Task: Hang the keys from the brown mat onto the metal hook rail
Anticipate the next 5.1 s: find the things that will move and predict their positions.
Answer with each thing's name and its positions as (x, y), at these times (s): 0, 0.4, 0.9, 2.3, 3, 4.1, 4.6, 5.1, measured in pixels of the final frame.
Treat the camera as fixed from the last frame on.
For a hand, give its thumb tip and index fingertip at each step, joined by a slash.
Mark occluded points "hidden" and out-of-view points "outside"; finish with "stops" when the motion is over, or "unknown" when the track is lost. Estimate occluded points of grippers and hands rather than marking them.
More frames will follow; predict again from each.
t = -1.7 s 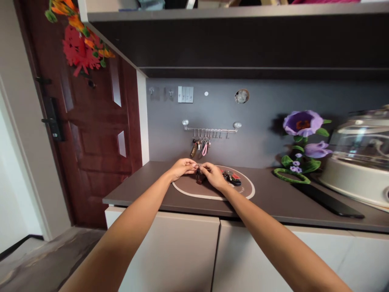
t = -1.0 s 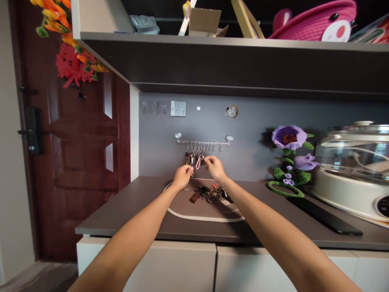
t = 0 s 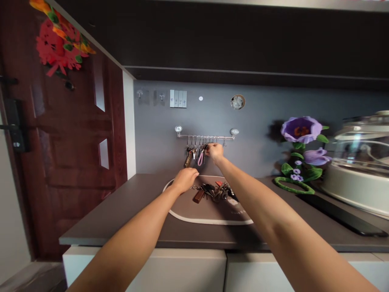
black-headed keys on ring: hidden hidden hidden (201, 187) (197, 185) (195, 173) (196, 175) (199, 174)
left hand: (198, 173)/(197, 178) (197, 174)/(196, 178) (196, 176)/(196, 179) (197, 190)/(198, 190) (195, 180)/(195, 181) (193, 166)/(194, 164) (195, 166)/(196, 165) (196, 166)/(196, 167)
right hand: (209, 144)/(208, 146) (209, 148)/(208, 149) (209, 150)/(209, 150) (208, 179)/(204, 174) (208, 179)/(203, 175) (198, 177)/(197, 175) (198, 174)/(196, 174) (204, 168)/(202, 169)

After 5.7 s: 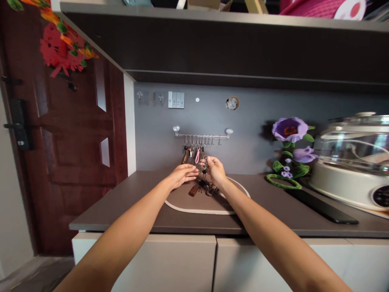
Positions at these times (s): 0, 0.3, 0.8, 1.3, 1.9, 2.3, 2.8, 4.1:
black-headed keys on ring: (204, 168) (208, 160) (208, 150) (207, 152) (207, 156) stops
keys with brown leather tag: (195, 189) (195, 189) (195, 189) (195, 189) (195, 189) (195, 189) (199, 187) (191, 169)
left hand: (196, 167)/(195, 168) (197, 169)/(196, 170) (197, 170)/(197, 171) (197, 169)/(197, 170) (197, 170)/(196, 171) (201, 179)/(199, 176) (202, 190)/(194, 193) (187, 160)/(192, 162)
right hand: (208, 156)/(206, 159) (210, 150)/(209, 152) (210, 141)/(209, 144) (209, 141)/(209, 145) (207, 147)/(207, 151) (207, 158)/(209, 156) (207, 168)/(207, 165) (203, 170)/(201, 167)

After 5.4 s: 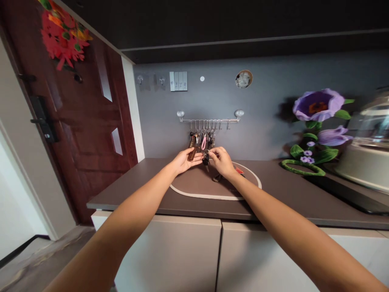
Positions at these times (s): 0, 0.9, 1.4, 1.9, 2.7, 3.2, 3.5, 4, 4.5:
keys with brown leather tag: (199, 155) (211, 155) (215, 150) (217, 139) (216, 139) (216, 141) stops
carabiner key bunch with black fob: (218, 178) (218, 178) (218, 178) (218, 178) (218, 178) (218, 178) (218, 178) (218, 178) (244, 176)
left hand: (194, 148)/(200, 150) (209, 166)/(208, 164) (206, 160)/(204, 160) (205, 160)/(204, 162) (205, 160)/(203, 163) (204, 161)/(203, 163) (203, 164)/(201, 163) (211, 166)/(209, 163) (223, 175)/(219, 173)
right hand: (210, 152)/(209, 154) (217, 144)/(216, 147) (219, 137)/(218, 141) (222, 127)/(220, 130) (220, 128)/(219, 130) (219, 131)/(217, 133) (220, 137)/(220, 136) (232, 151)/(229, 149) (234, 160)/(231, 157)

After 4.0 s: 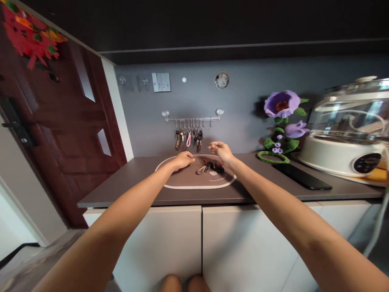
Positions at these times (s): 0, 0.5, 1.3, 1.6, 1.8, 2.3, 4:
carabiner key bunch with black fob: (210, 167) (208, 167) (206, 167) (204, 166) (200, 164) (198, 159) (206, 140)
left hand: (195, 161)/(193, 158) (206, 168)/(202, 166) (197, 168)/(191, 170) (197, 159)/(197, 163) (197, 158)/(199, 156) (195, 152)/(199, 147) (194, 151)/(195, 157)
right hand: (213, 146)/(211, 144) (215, 154)/(212, 152) (213, 155)/(210, 154) (212, 155)/(208, 155) (210, 155)/(207, 154) (204, 155)/(203, 154) (213, 128)/(211, 131)

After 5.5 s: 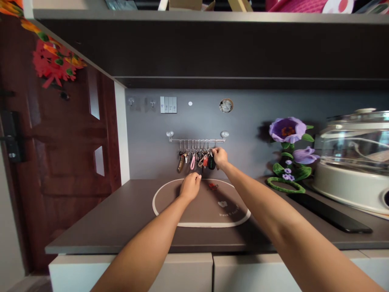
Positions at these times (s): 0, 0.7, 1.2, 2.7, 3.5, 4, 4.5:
key with red tag: (213, 185) (213, 185) (212, 186) (213, 181) (219, 158) (218, 151) (217, 155)
left hand: (199, 176)/(200, 181) (202, 182)/(204, 184) (203, 184)/(203, 187) stops
right hand: (213, 149)/(211, 151) (218, 166)/(216, 164) (218, 185)/(215, 184) (217, 175)/(217, 176) (220, 150)/(221, 153) (217, 144)/(219, 146) (217, 148)/(218, 149)

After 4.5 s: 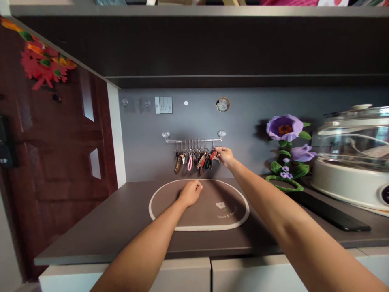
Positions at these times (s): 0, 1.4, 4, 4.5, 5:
keys with pink loop strap: (190, 162) (190, 162) (177, 189) (171, 195) hidden
keys with brown leather tag: (199, 165) (199, 165) (192, 192) (192, 193) hidden
carabiner key bunch with black fob: (205, 161) (205, 161) (204, 188) (206, 192) (180, 199)
key with red tag: (214, 155) (213, 159) (207, 175) hidden hidden
left hand: (202, 186)/(202, 190) (185, 213)/(169, 175) (176, 170)/(179, 174) (177, 183)/(177, 188) (172, 173)/(164, 189)
right hand: (215, 148)/(215, 149) (210, 206)/(219, 173) (206, 169)/(204, 175) (212, 184)/(211, 180) (187, 180)/(188, 199)

